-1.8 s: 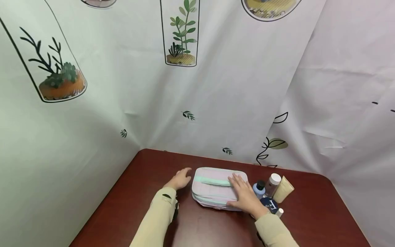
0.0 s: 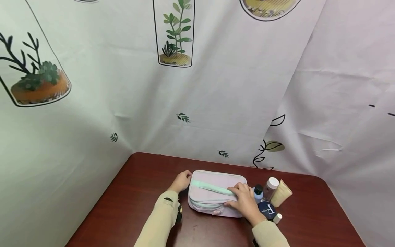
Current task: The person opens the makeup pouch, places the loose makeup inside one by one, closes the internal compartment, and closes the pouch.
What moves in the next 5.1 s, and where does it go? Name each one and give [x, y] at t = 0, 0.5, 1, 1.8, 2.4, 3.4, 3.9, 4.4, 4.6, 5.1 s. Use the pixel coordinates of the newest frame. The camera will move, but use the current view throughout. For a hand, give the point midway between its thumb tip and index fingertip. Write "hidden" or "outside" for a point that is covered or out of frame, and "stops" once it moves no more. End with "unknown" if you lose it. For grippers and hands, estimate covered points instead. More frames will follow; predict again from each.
left hand: [189, 179] [186, 183] [183, 186] [190, 195] [191, 190] [191, 189] [194, 191] [195, 197] [195, 199] [193, 208]
right hand: [224, 201] [224, 196] [223, 192] [220, 191] [223, 203] [220, 216] [217, 213] [214, 210] stops

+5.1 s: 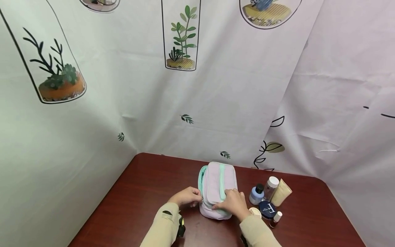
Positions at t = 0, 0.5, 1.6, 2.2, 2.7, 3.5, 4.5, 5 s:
pink makeup pouch with mint lining: [218, 191] [217, 190] [215, 187] [213, 184] [213, 185] [216, 184] [216, 182] [217, 187]
left hand: [197, 205] [194, 203] [191, 200] [193, 202] [192, 207] [192, 200] [205, 201] [189, 199]
right hand: [216, 206] [232, 199] [226, 194] [218, 192] [223, 192] [222, 190] [220, 189] [229, 188]

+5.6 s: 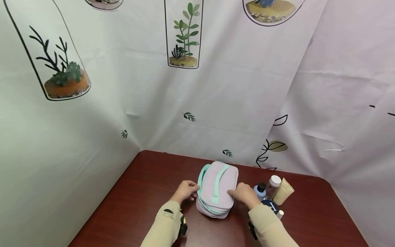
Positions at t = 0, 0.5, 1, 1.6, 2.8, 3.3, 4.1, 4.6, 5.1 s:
left hand: [196, 191] [204, 204] [188, 176] [185, 181] [192, 175] [190, 174] [192, 167] [196, 166] [196, 168]
right hand: [231, 195] [231, 185] [236, 187] [238, 185] [242, 189] [245, 194] [243, 170] [244, 172] [265, 184]

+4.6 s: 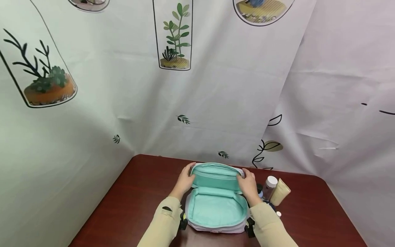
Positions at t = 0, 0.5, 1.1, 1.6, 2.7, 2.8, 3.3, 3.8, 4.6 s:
small dark bottle with white cap: [278, 214] [278, 214] [275, 219] [275, 212] [221, 177] [221, 177] [217, 178] [201, 179] [198, 177]
right hand: [240, 173] [261, 186] [275, 218] [271, 209] [223, 179] [222, 179] [218, 178] [202, 179] [202, 184]

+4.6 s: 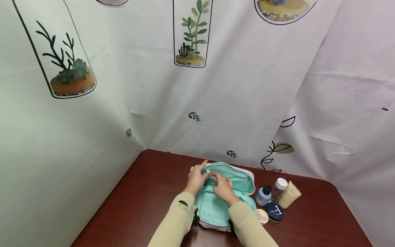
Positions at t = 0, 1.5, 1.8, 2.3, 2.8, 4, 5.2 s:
round navy compact: [275, 211] [274, 210] [274, 210] [275, 210] [275, 203] [223, 178] [223, 182]
right hand: [211, 181] [272, 214] [273, 213] [276, 213] [273, 204] [220, 179] [241, 191]

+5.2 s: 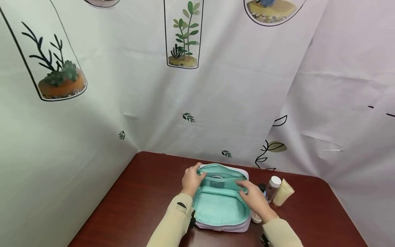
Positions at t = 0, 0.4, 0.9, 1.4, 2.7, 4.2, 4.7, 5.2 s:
small round cream concealer pot: [256, 218] [257, 215] [258, 218] [248, 195] hidden [236, 186] [236, 186] hidden
pale yellow cosmetic tube: [283, 193] [283, 193] [283, 193] [283, 193] [283, 193] hidden [258, 191] [215, 193]
right hand: [236, 190] [255, 217] [256, 222] [243, 194] [231, 189] unknown

